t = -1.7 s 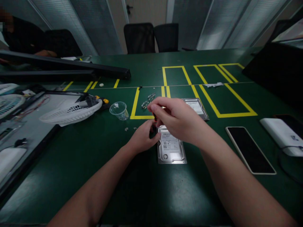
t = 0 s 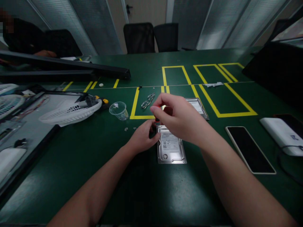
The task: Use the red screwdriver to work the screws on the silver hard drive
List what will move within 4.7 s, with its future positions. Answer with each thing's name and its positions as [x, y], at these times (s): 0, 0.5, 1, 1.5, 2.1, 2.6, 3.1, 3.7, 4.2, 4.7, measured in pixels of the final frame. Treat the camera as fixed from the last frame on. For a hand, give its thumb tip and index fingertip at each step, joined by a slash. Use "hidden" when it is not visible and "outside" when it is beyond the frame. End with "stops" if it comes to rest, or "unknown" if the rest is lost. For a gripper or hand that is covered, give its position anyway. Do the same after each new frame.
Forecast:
right hand: [152, 108]/[155, 114] [151, 108]/[150, 116] [148, 112]/[150, 120] [151, 113]/[153, 115] [152, 111]/[155, 114] [152, 107]/[149, 113] [150, 110]/[150, 118] [150, 111]/[152, 116] [152, 111]/[155, 113] [153, 107]/[150, 111]

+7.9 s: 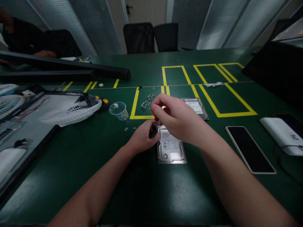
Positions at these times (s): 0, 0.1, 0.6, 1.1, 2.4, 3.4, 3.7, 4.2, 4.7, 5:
right hand: [153, 107]/[154, 113] [152, 108]/[155, 113] [152, 110]/[151, 115] [148, 107]/[148, 117] [151, 113]/[145, 118] [147, 112]/[154, 114] [149, 115]/[148, 115] [155, 114]/[145, 108] [153, 116]/[154, 112] [150, 117]/[150, 111]

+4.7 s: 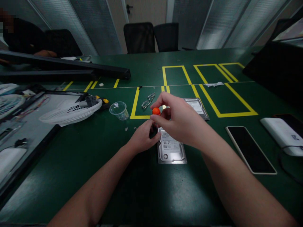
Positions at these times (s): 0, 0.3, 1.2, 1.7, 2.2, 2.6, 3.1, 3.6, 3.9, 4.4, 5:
right hand: [154, 116]/[154, 112] [150, 117]/[151, 111] [153, 111]/[152, 112] [153, 113]/[153, 110] [149, 116]/[154, 115] [152, 112]/[146, 110] [152, 112]/[151, 112] [151, 114]/[151, 112] [152, 110]/[147, 112] [151, 113]/[154, 113] [149, 113]/[149, 116]

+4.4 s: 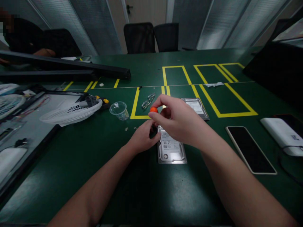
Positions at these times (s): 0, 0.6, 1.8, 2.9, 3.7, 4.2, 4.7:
right hand: [151, 113]/[154, 113] [149, 114]/[150, 116] [154, 114]/[154, 112] [154, 109]/[145, 108] [151, 116]/[153, 113] [146, 116]/[152, 116] [153, 110]/[145, 109]

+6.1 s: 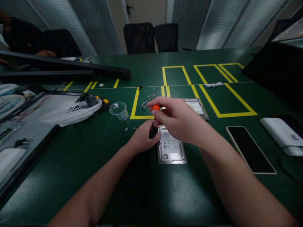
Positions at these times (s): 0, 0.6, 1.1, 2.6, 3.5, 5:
right hand: [152, 111]/[146, 110] [151, 115]/[153, 114] [150, 114]/[153, 112] [147, 112]/[155, 114] [152, 112]/[154, 110] [156, 107]/[149, 107]

